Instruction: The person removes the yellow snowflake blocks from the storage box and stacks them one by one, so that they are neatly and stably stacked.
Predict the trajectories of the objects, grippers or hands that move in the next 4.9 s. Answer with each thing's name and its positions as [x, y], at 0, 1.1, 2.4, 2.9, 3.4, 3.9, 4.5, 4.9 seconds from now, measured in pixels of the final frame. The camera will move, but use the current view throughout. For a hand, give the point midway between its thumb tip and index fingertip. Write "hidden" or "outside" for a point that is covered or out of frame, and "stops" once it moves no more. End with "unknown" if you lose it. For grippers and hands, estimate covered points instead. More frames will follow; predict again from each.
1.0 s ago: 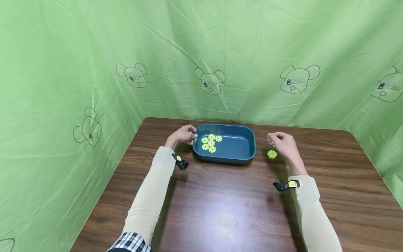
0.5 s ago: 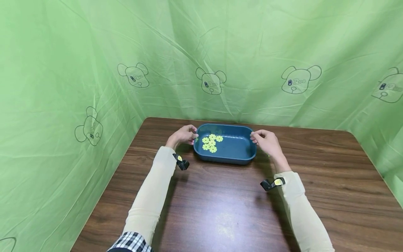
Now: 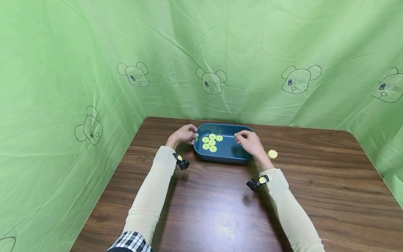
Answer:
yellow snowflake block: [213, 148] [213, 148] [220, 147] [225, 144] [234, 141] [246, 140] [259, 142] [267, 145]
right hand: [234, 136] [215, 145] [222, 146] [227, 143] [237, 140] [250, 139] [263, 142] [272, 145]

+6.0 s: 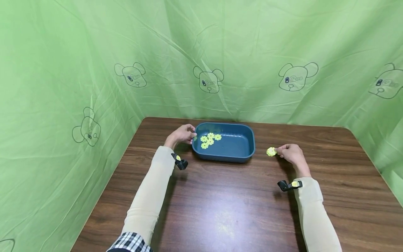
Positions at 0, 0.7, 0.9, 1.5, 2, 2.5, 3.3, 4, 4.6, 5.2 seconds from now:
right hand: [278, 152] [277, 151] [276, 148] [264, 137] [248, 135] [234, 136] [222, 138] [218, 137] [220, 143] [223, 142]

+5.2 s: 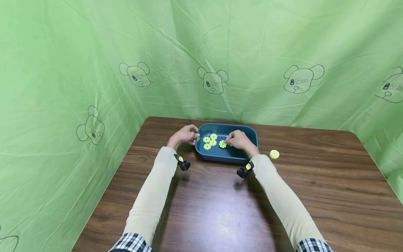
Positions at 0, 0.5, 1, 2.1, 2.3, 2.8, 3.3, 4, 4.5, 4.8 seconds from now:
yellow snowflake block: [223, 144] [227, 140] [234, 137] [259, 138] [264, 139] [274, 147] [276, 152] stops
right hand: [226, 143] [230, 139] [237, 136] [265, 138] [269, 139] [280, 147] [281, 153] [281, 153] [281, 150] [278, 141]

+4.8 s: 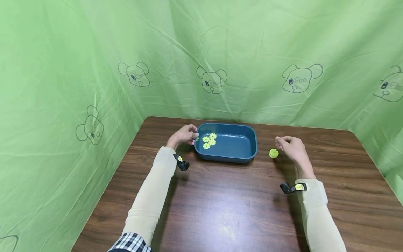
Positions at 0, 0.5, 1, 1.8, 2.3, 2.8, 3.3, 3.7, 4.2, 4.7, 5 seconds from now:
right hand: [277, 140] [261, 134] [238, 133] [216, 139] [214, 140] [213, 143] [214, 145] [217, 144] [212, 144] [218, 143] [221, 140]

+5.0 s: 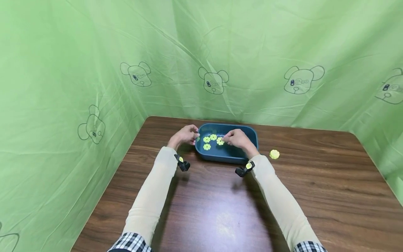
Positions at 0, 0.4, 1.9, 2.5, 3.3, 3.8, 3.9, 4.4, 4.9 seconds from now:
yellow snowflake block: [220, 141] [230, 138] [275, 149] stops
right hand: [223, 140] [233, 137] [279, 150] [280, 153] [280, 145] [266, 136] [262, 136] [239, 134] [218, 141]

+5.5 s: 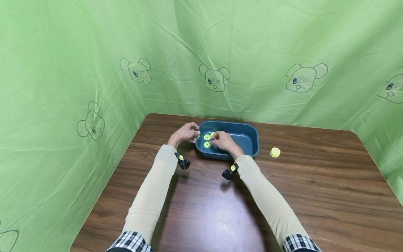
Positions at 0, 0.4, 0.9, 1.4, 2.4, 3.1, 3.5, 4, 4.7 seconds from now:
yellow snowflake block: [207, 144] [207, 145] [209, 146] [216, 142] [241, 138] [262, 140] [274, 144] [276, 149] [276, 150]
right hand: [210, 142] [207, 144] [211, 147] [218, 142] [244, 137] [267, 140] [279, 144] [281, 151] [283, 149]

